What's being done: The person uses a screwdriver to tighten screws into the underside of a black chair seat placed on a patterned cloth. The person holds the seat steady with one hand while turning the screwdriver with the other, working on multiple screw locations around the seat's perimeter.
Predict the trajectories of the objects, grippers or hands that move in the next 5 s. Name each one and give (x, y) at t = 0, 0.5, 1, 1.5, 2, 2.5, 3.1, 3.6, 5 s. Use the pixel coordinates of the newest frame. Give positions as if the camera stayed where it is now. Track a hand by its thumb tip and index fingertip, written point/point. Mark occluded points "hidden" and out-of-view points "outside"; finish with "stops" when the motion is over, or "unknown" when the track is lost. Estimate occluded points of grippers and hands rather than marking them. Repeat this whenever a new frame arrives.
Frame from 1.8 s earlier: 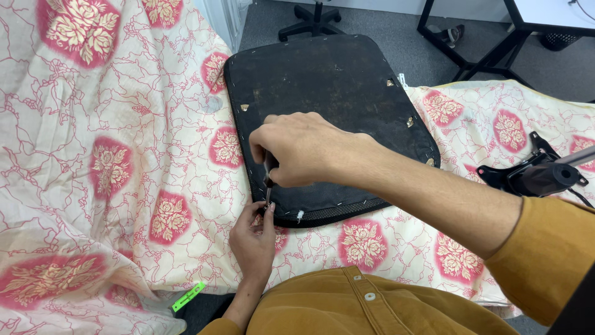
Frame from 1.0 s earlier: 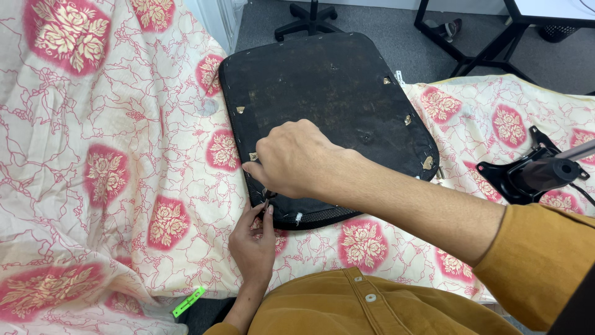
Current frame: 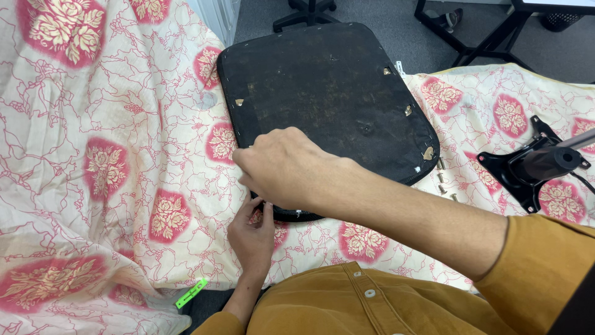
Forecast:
right hand: (247, 178)/(257, 171) (239, 175)/(284, 170) (268, 183)/(261, 178) (263, 189)/(262, 175) (261, 189)/(258, 181) (262, 199)/(262, 184) (260, 201)/(253, 187) (259, 198)/(252, 190) (245, 178)/(257, 176)

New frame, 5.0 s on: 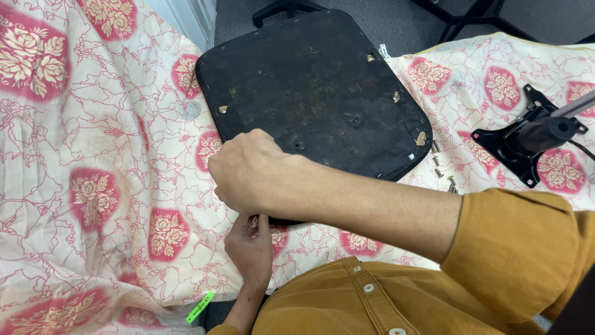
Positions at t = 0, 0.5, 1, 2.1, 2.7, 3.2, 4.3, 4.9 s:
left hand: (262, 213)/(255, 205) (260, 212)/(258, 208) (258, 213)/(256, 209) (259, 213)/(255, 206) (262, 212)/(259, 204) (260, 211)/(253, 205) (264, 220)/(255, 209) (269, 231)/(250, 217)
right hand: (231, 190)/(243, 185) (225, 204)/(229, 192) (241, 195)/(241, 190) (234, 184)/(239, 185) (233, 199)/(241, 177) (255, 199)/(249, 184) (249, 206)/(244, 192) (256, 240)/(240, 200)

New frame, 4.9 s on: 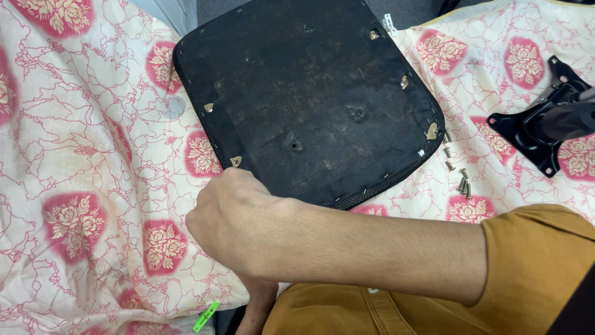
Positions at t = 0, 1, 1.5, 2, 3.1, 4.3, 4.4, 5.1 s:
screwdriver with dark handle: hidden hidden hidden (195, 212) hidden (259, 233) (257, 231) (243, 235)
left hand: (274, 242)/(253, 229) (272, 239)/(257, 231) (273, 239)/(246, 227) (261, 227)/(257, 226) (261, 229)/(258, 221) (266, 225)/(260, 220) (266, 226)/(261, 224) (261, 225)/(257, 225)
right hand: (261, 278)/(240, 232) (190, 237)/(235, 225) (199, 246)/(222, 229) (169, 224)/(161, 221) (249, 229)/(246, 215) (226, 203)/(252, 200) (220, 210)/(256, 197) (257, 226)/(252, 209)

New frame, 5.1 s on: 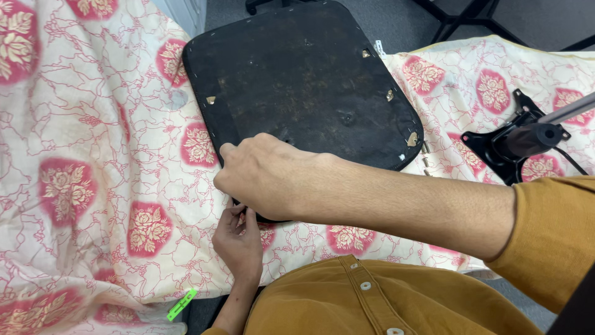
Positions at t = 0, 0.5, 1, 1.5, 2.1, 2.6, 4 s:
right hand: (251, 194)/(248, 179) (237, 194)/(248, 189) (238, 204)/(233, 181) (238, 198)/(236, 187) (220, 201)/(229, 180) (243, 201)/(243, 194) (242, 203)/(240, 193)

